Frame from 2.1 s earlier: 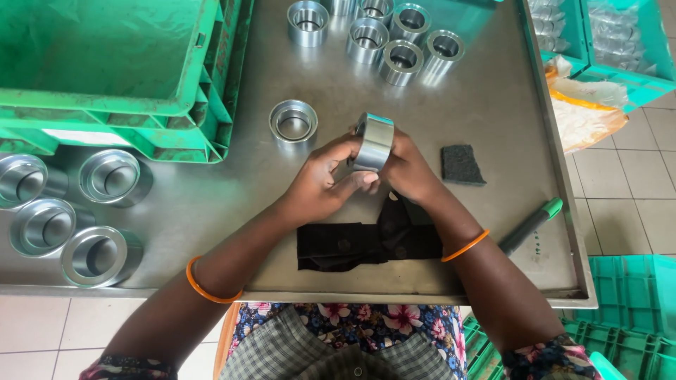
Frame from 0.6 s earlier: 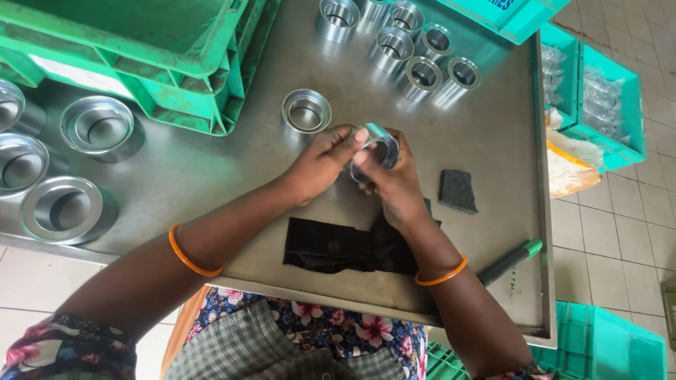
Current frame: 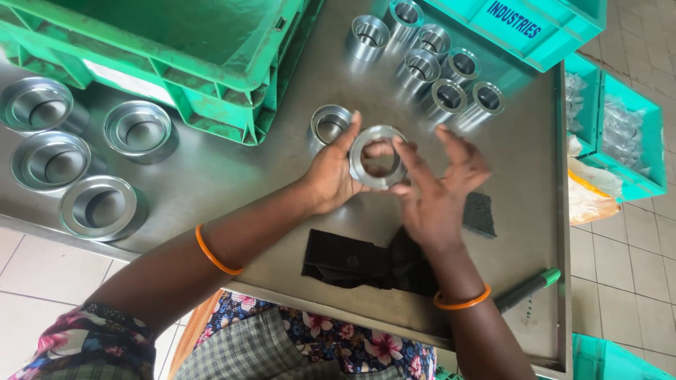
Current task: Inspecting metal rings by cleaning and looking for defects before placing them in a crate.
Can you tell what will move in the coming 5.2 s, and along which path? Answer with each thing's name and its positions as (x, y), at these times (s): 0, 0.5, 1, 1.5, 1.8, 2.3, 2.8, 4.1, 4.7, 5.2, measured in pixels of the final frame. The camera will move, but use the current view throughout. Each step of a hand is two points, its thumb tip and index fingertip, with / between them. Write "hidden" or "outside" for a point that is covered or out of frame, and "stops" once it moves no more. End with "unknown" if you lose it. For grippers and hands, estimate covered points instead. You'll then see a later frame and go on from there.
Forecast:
shiny metal ring: (379, 157) (380, 182) (373, 195) (369, 174) (357, 157) stops
shiny metal ring: (446, 100) (446, 100) (446, 100) (438, 146) (426, 160) (424, 161) (418, 164) (447, 243) stops
dark green abrasive sheet: (435, 242) (435, 242) (435, 242) (435, 242) (435, 242) (435, 242) (435, 242) hidden (483, 221) (450, 229)
left hand: (345, 112)/(393, 132) (391, 179)/(388, 112) (381, 214)/(412, 161) (371, 187)/(370, 177) (401, 160)/(406, 163) (413, 195)/(416, 172) (415, 204)/(414, 177) (448, 271)/(445, 256) (447, 287)/(450, 240) (435, 270)/(431, 256)
right hand: (391, 178)/(400, 143) (420, 164)/(414, 154) (419, 158)/(458, 121) (429, 162)/(447, 151) (431, 159)/(439, 134) (407, 157)/(423, 129) (407, 161)/(416, 130) (443, 193)/(441, 182) (511, 176)/(484, 199) (431, 204)/(427, 209)

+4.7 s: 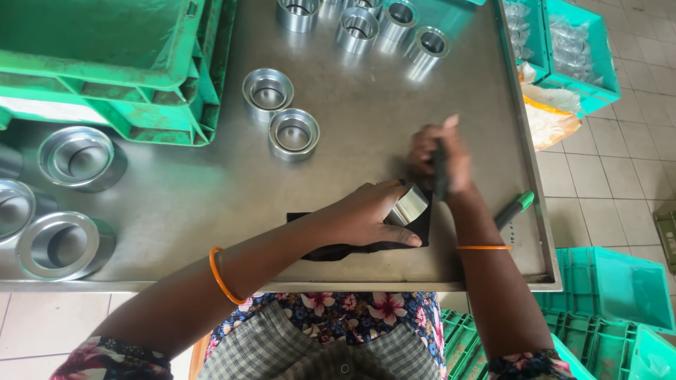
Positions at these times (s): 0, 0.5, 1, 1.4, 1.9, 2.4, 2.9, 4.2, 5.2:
shiny metal ring: (408, 205) (409, 206) (404, 199) (409, 197) (410, 200) (409, 200) (407, 198) (380, 140) (374, 138)
dark green abrasive sheet: (439, 172) (406, 188) (400, 181) (408, 177) (411, 175) (410, 177) (424, 188) (426, 195) (426, 195)
left hand: (417, 246)/(412, 200) (405, 232)/(399, 220) (404, 225)/(405, 201) (406, 222)/(404, 204) (406, 225)/(406, 202) (403, 222)/(403, 204) (402, 222)/(409, 204) (377, 175)/(383, 158) (377, 175)/(378, 152)
right hand: (455, 121)/(436, 151) (381, 168)/(382, 174) (376, 159)/(394, 169) (385, 153)/(397, 164) (396, 149)/(377, 156) (401, 155)/(382, 161) (407, 151)/(384, 160) (376, 137)/(368, 106) (371, 148)/(361, 113)

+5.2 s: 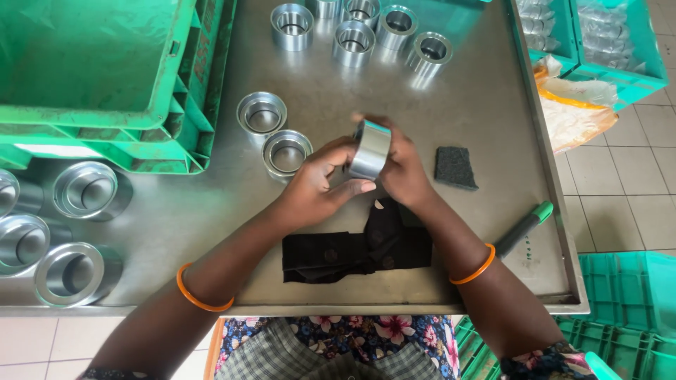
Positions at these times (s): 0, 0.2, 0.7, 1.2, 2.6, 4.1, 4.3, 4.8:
shiny metal ring: (370, 150) (351, 145) (347, 144) (339, 130) (303, 105) stops
shiny metal ring: (292, 25) (292, 25) (292, 25) (292, 25) (293, 14) (347, 135) (346, 134) (341, 137)
left hand: (370, 188)/(370, 165) (347, 151)/(354, 147) (321, 125)/(340, 136) (299, 108)/(333, 109) (309, 40)/(299, 11) (354, 173)/(354, 151) (353, 172)/(350, 148) (344, 163)/(348, 150)
right hand: (369, 159)/(356, 126) (362, 152)/(360, 107) (373, 124)/(348, 115) (343, 172)/(355, 101) (355, 147)/(357, 147) (351, 139)/(339, 110) (353, 138)/(337, 108) (353, 131)/(343, 101)

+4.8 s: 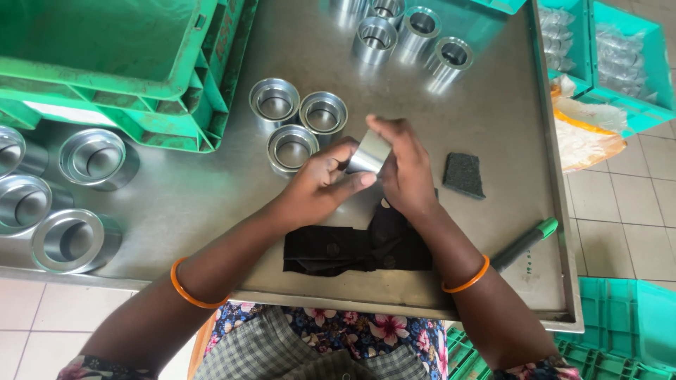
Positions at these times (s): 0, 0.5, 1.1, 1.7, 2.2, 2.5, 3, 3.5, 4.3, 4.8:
shiny metal ring: (275, 102) (275, 102) (275, 102) (275, 102) (275, 102) (275, 102) (275, 102) (302, 119) (320, 137) outside
shiny metal ring: (293, 150) (293, 150) (293, 150) (293, 150) (293, 150) (293, 150) (304, 143) (289, 103) (319, 136) outside
shiny metal ring: (323, 115) (323, 115) (323, 115) (323, 115) (323, 115) (323, 115) (323, 115) (336, 133) (346, 114) outside
shiny metal ring: (370, 154) (358, 151) (338, 144) (346, 170) (354, 162) (354, 157) (356, 152) (349, 111) (369, 97) outside
left hand: (370, 181)/(375, 168) (329, 132)/(350, 140) (289, 113)/(338, 109) (355, 162)/(367, 140) (372, 192)/(372, 148) (373, 188)/(364, 132) (335, 168)/(340, 164) (304, 140)/(322, 137) (336, 137)/(334, 127) outside
right hand: (380, 148)/(374, 118) (389, 135)/(368, 127) (342, 190)/(346, 138) (414, 146)/(374, 147) (409, 134)/(410, 131) (401, 144)/(400, 137) (403, 152)/(401, 143) (405, 149)/(401, 144) (392, 154)/(390, 150) (390, 155)/(389, 151)

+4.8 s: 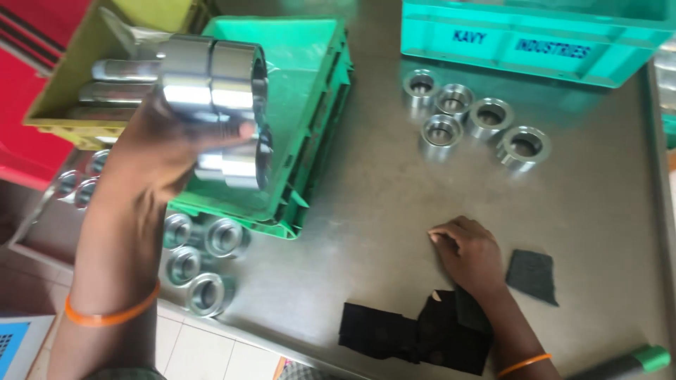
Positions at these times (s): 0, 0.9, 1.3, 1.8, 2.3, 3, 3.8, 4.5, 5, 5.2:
shiny metal ring: (211, 163) (275, 195) (269, 195) (259, 204) (247, 191) stops
shiny metal ring: (249, 159) (289, 200) (284, 200) (276, 205) (261, 194) stops
shiny metal ring: (188, 76) (294, 160) (289, 162) (281, 162) (269, 148) stops
shiny metal ring: (238, 79) (305, 168) (300, 169) (294, 166) (278, 157) stops
shiny metal ring: (420, 87) (420, 87) (420, 87) (420, 87) (416, 76) (420, 111) (406, 187) (409, 214) (412, 214) (394, 214)
shiny metal ring: (440, 135) (440, 135) (440, 135) (440, 135) (440, 135) (461, 131) stops
left hand: (248, 135)/(235, 121) (309, 158)/(311, 168) (304, 152)/(307, 167) (295, 167)/(281, 172) (470, 101)/(456, 61) (502, 125)/(477, 90) (404, 219)/(403, 205) (391, 255)/(392, 236) (396, 256)/(400, 232) (393, 256)/(389, 221)
right hand: (434, 238)/(434, 233) (445, 233)/(445, 230) (440, 232)/(439, 228) (437, 231)/(438, 228) (444, 236)/(444, 232) (436, 239)/(436, 229) (425, 219)/(425, 198) (407, 220)/(386, 195) (404, 217)/(395, 201) (400, 230)/(394, 259)

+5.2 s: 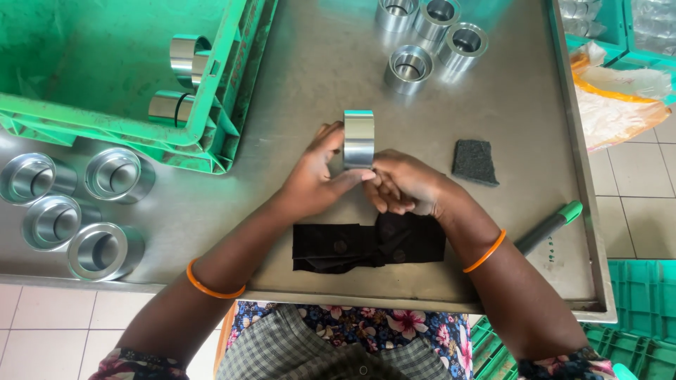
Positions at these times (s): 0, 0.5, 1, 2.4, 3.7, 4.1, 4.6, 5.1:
shiny metal ring: (358, 139) (366, 145) (400, 207) hidden (414, 199) (411, 191) (393, 144) (385, 145)
dark green abrasive sheet: (432, 216) (432, 216) (418, 181) hidden (384, 167) hidden hidden hidden
left hand: (371, 175)/(367, 137) (371, 184)/(374, 157) (404, 220)/(409, 209) (420, 221)/(419, 201) (420, 224)/(417, 205) (411, 214)/(410, 193) (385, 185)/(393, 160) (380, 180)/(384, 159)
right hand: (368, 153)/(360, 184) (412, 189)/(400, 154) (396, 143)/(390, 138) (341, 176)/(330, 162) (373, 144)/(357, 145) (384, 138)/(379, 135) (384, 152)/(368, 129) (387, 151)/(373, 130)

